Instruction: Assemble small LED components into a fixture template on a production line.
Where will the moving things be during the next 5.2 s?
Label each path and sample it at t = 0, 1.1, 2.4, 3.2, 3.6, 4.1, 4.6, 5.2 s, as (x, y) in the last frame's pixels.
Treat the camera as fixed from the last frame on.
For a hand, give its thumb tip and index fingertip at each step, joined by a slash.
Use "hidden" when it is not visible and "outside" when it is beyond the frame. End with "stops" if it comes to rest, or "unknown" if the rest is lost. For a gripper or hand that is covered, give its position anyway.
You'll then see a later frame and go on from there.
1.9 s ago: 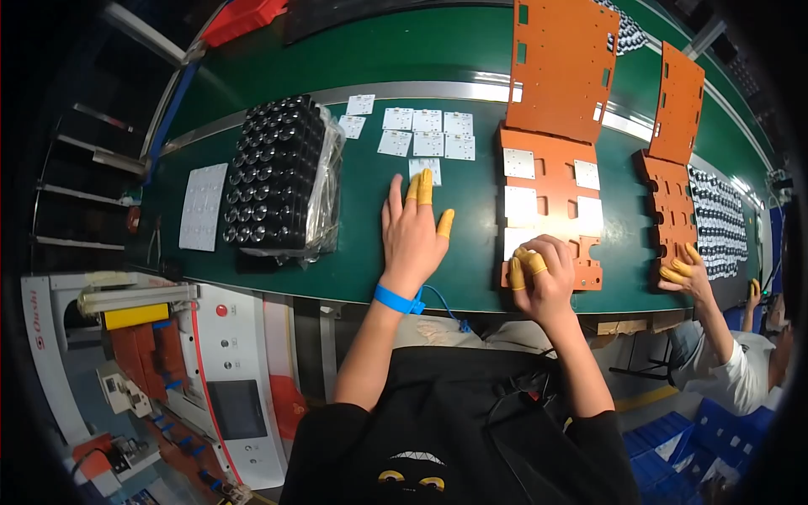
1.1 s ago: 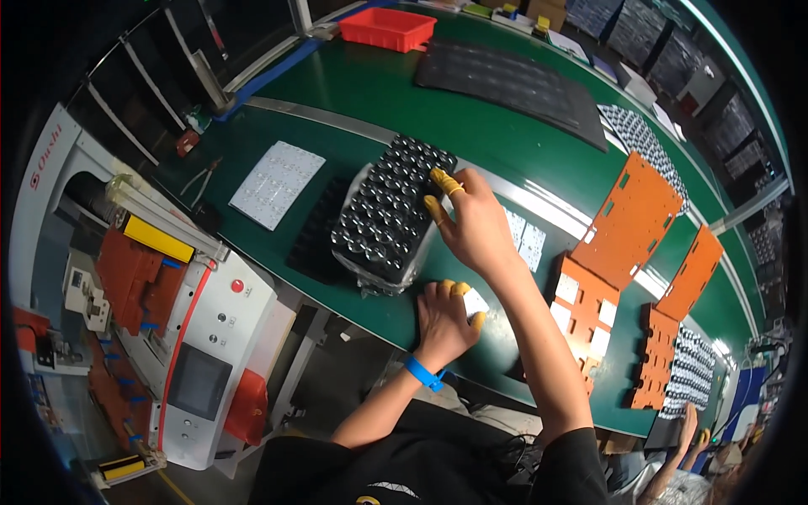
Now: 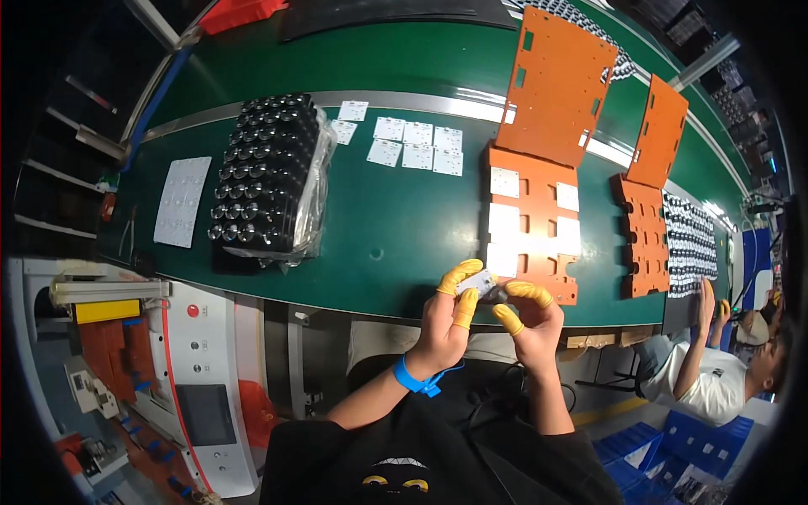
orange hinged fixture: (539, 170) (539, 170) (539, 170) (540, 174) (546, 222) (538, 235) (553, 230) (546, 177)
small white LED board: (476, 284) (493, 288) (568, 268) stops
left hand: (472, 291)/(472, 262) (489, 306)/(492, 278) (446, 263)/(447, 246) (439, 257)/(447, 243) (439, 262)/(446, 251) (434, 261)/(439, 244) (437, 260)/(440, 244) (477, 186)/(478, 152)
right hand: (494, 312)/(506, 289) (505, 333)/(515, 300) (569, 272)/(565, 282) (603, 103)/(592, 102) (630, 240)/(614, 235) (606, 260)/(606, 250) (645, 249)/(630, 222) (628, 140)/(620, 123)

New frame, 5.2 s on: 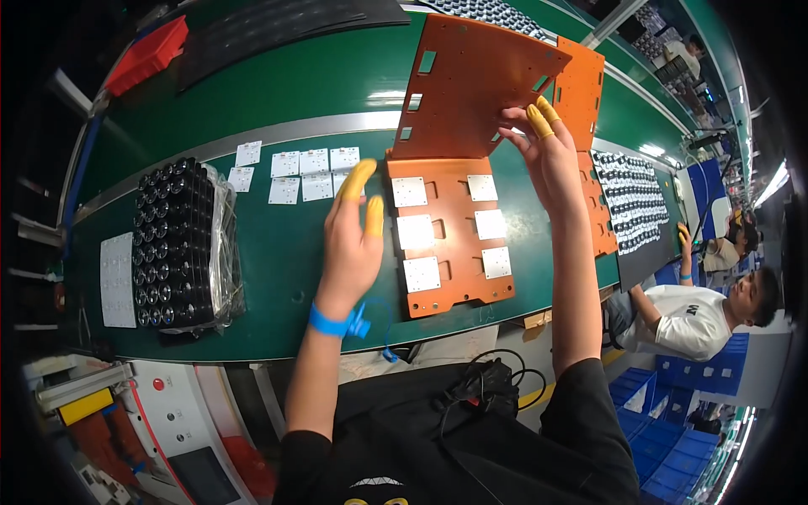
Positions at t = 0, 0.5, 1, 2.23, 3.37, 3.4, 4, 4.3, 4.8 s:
orange hinged fixture: (452, 174) (447, 167) (431, 170) (410, 167) (383, 213) (372, 220) (448, 248) (515, 317) (651, 353)
left hand: (377, 205)/(370, 170) (406, 152)/(391, 118) (398, 146)/(392, 119) (400, 145)/(396, 119) (389, 163)/(404, 142) (386, 166)/(405, 146) (389, 148)/(392, 135) (383, 154)/(389, 142) (389, 157)/(395, 146)
right hand: (536, 113)/(525, 97) (496, 133)/(496, 114) (460, 170)/(463, 162) (481, 178)/(483, 167) (578, 123)/(534, 117) (577, 139)/(534, 135) (488, 245)/(487, 249) (529, 302)/(521, 304) (655, 367)/(650, 352)

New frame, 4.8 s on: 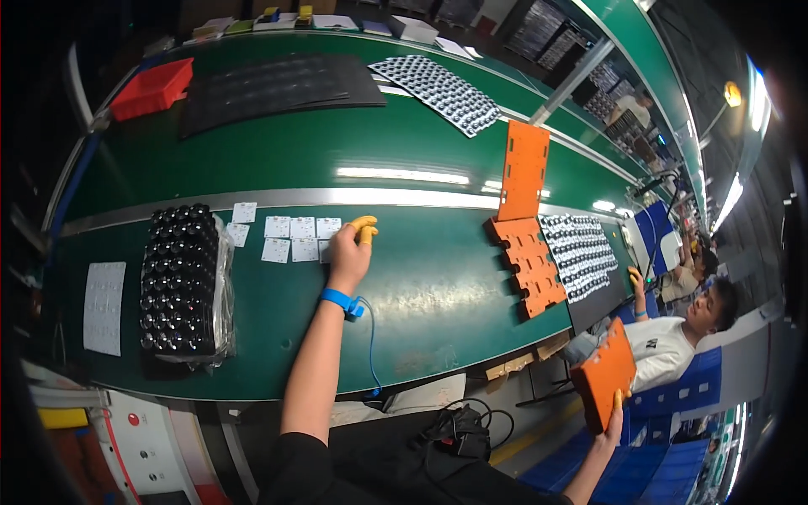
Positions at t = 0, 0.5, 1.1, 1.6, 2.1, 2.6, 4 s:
orange hinged fixture: (606, 374) (633, 352) (637, 309) (637, 309) (637, 309) (637, 309) hidden
orange hinged fixture: (520, 225) (520, 225) (521, 221) (460, 248) (403, 240) stops
small white LED board: (324, 251) (324, 251) (324, 251) (324, 251) hidden hidden (334, 238)
left hand: (364, 230)/(369, 220) (365, 236)/(370, 226) (373, 235)/(381, 225) (374, 237)/(377, 231) (348, 255)/(350, 248) (346, 261)/(337, 247) (325, 243)/(328, 232)
right hand: (619, 392)/(612, 381) (631, 386)/(626, 376) (532, 248)/(543, 239) (471, 292)/(490, 269) (419, 297)/(441, 270) (351, 304)/(348, 278) (333, 247)/(335, 225)

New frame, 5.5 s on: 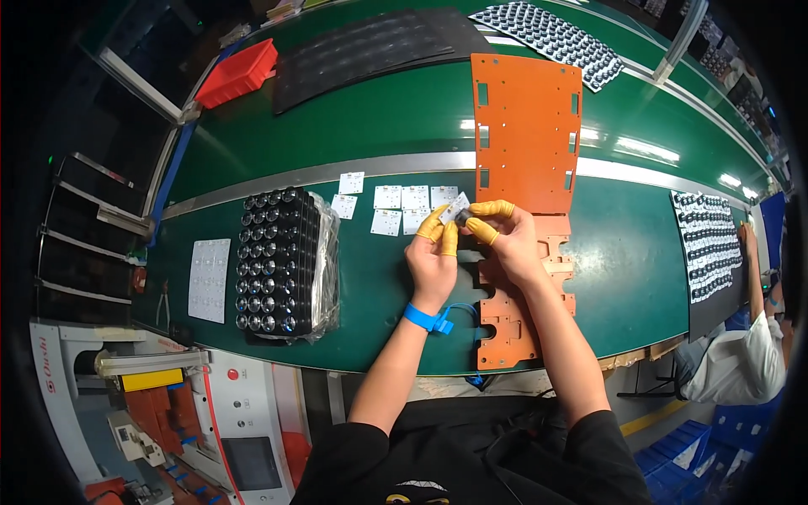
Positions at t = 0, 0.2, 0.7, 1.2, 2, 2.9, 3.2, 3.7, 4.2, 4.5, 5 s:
small white LED board: (454, 208) (452, 212) (453, 222) (454, 222) (449, 220) (450, 219) (485, 232) (490, 244) (488, 244) (486, 248) (483, 255)
small black round lens: (463, 218) (461, 217) (462, 219) (462, 220) (456, 221) (453, 221) (484, 238) hidden hidden hidden hidden
left hand: (452, 226)/(447, 206) (456, 231)/(446, 209) (462, 233)/(449, 215) (464, 235)/(449, 217) (459, 235)/(443, 215) (445, 227)/(442, 210) (464, 233)/(471, 237) (480, 249)/(482, 260) (476, 255)/(481, 260) (458, 232)/(445, 229) (455, 235)/(442, 220)
right hand: (472, 222)/(471, 209) (471, 222)/(470, 210) (474, 216)/(468, 216) (475, 219)/(471, 218) (468, 224)/(467, 218) (460, 233)/(462, 216) (484, 245)/(495, 234) (489, 281)/(493, 260) (488, 285)/(490, 267) (497, 267)/(491, 252) (325, 241)/(313, 213)

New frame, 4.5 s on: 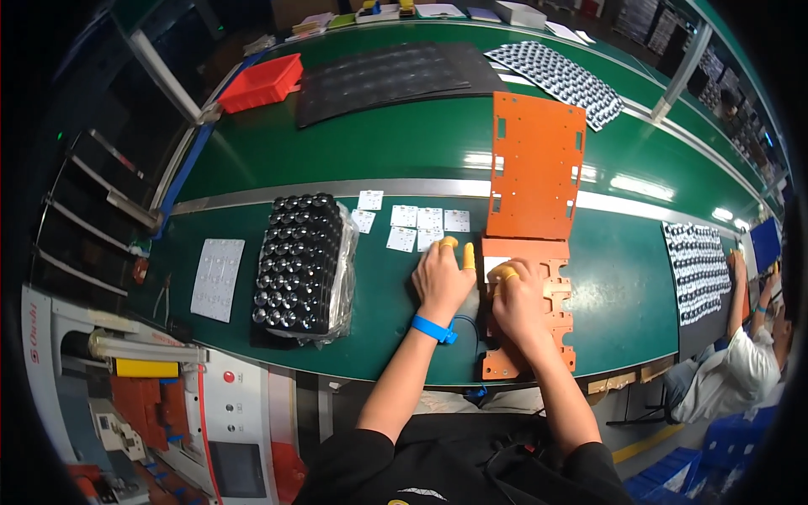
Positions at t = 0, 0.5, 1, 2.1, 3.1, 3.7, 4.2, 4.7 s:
small white LED board: (429, 239) hidden hidden (462, 232) (469, 232) stops
small black round lens: hidden hidden (392, 195) (477, 245) (477, 241) (473, 246) stops
left hand: (468, 252)/(455, 249) (464, 255)/(453, 241) (464, 259)/(446, 244) (455, 244)/(453, 228) (457, 247)/(452, 232) stops
right hand: (503, 285)/(498, 271) (350, 246)/(342, 219) (386, 205)/(397, 181) (478, 255)/(483, 237) stops

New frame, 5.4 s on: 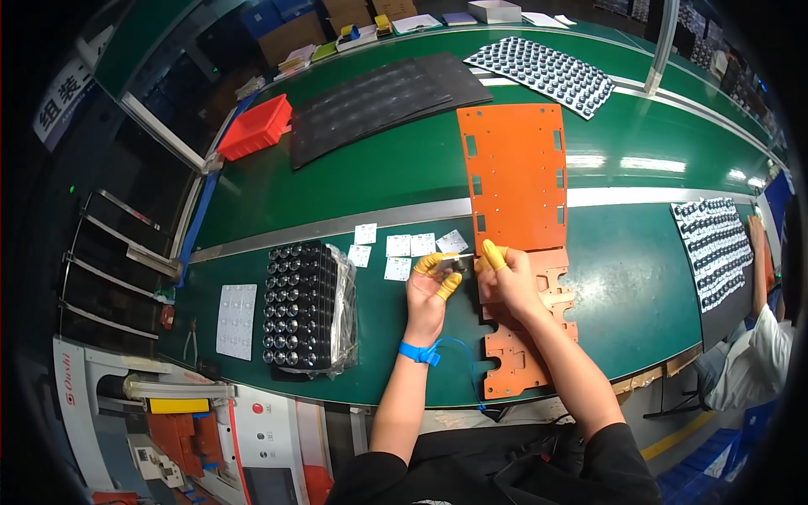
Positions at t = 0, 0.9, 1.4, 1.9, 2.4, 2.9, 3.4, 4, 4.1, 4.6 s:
small white LED board: (457, 258) (577, 276) (557, 279) stops
small white LED board: (452, 242) (452, 242) (452, 242) (442, 269) (441, 272) (433, 268) (425, 264) (435, 256) (435, 258) (432, 267)
small black round lens: hidden hidden hidden hidden hidden (310, 243) (445, 229) (458, 259) (459, 261) (458, 266)
left hand: (456, 276)/(444, 256) (464, 275)/(459, 253) (458, 278)/(442, 262) (456, 268)/(452, 258) (470, 266)/(460, 255) (478, 271)/(472, 257) (451, 257)/(451, 248) (452, 269)/(445, 250) stops
right hand: (483, 250)/(479, 262) (581, 271)/(575, 279) (564, 276)/(563, 289) (563, 265)/(568, 263) (339, 271)/(327, 254) (321, 247)/(308, 237) (443, 240)/(444, 220) (461, 271)/(466, 254) (462, 271)/(466, 254) (466, 266)/(465, 261)

